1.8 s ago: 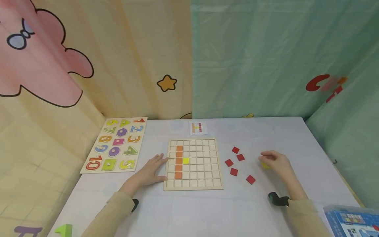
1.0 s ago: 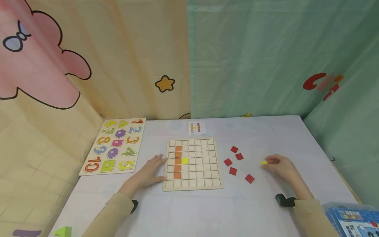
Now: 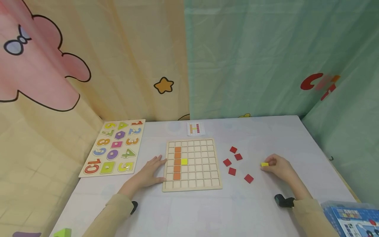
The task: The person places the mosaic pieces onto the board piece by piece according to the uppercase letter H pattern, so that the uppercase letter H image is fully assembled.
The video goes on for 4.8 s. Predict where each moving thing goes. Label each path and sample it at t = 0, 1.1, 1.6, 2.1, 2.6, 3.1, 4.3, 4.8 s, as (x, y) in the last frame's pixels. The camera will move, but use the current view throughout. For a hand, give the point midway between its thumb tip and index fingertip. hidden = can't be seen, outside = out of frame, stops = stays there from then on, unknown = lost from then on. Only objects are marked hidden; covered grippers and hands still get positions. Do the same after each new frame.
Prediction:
yellow square tile: (265, 165) (200, 155) (192, 159) stops
right hand: (264, 167) (199, 156) (190, 159) (189, 161) (189, 161) (213, 154) (237, 156) (237, 158)

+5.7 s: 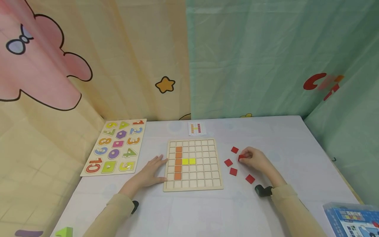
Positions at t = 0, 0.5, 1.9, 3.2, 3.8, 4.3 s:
red square tile: (242, 157) (221, 145) (198, 148) stops
right hand: (240, 160) (219, 147) (196, 148) (235, 148) (234, 148) (234, 151)

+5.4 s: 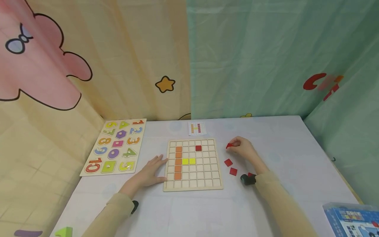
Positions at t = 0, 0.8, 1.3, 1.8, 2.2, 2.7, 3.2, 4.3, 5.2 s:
red square tile: (230, 145) (199, 152) stops
red square tile: (250, 174) (250, 174) (250, 174) (250, 174) (250, 174) (250, 174) (251, 176) (251, 176) (229, 165)
right hand: (228, 147) (197, 151) (198, 153) (197, 154) (202, 153) (236, 161) (250, 174) (250, 179) (229, 168)

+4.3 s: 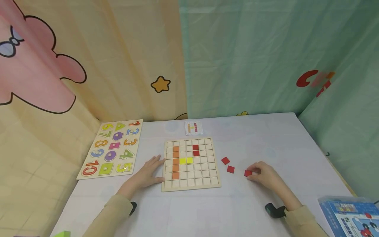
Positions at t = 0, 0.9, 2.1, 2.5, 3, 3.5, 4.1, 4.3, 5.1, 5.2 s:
red square tile: (248, 173) (226, 163) (197, 159) stops
right hand: (247, 176) (226, 166) (196, 159) (195, 160) (197, 158) (222, 160) (231, 167) (231, 168) (229, 171) (229, 171)

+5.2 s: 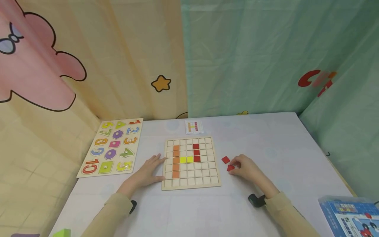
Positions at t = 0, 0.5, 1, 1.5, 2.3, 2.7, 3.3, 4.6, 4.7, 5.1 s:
red square tile: (230, 168) (231, 169) (214, 159) (198, 165) stops
right hand: (229, 171) (230, 171) (212, 163) (196, 165) (195, 167) (206, 161) (225, 157) (225, 162) stops

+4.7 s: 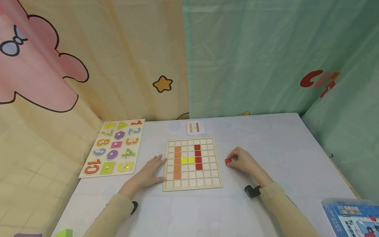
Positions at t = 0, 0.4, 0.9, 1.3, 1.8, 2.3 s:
red square tile: (228, 161) (230, 162) (226, 161) (208, 165) (200, 174) hidden
right hand: (228, 163) (229, 165) (224, 163) (206, 167) (198, 173) unknown

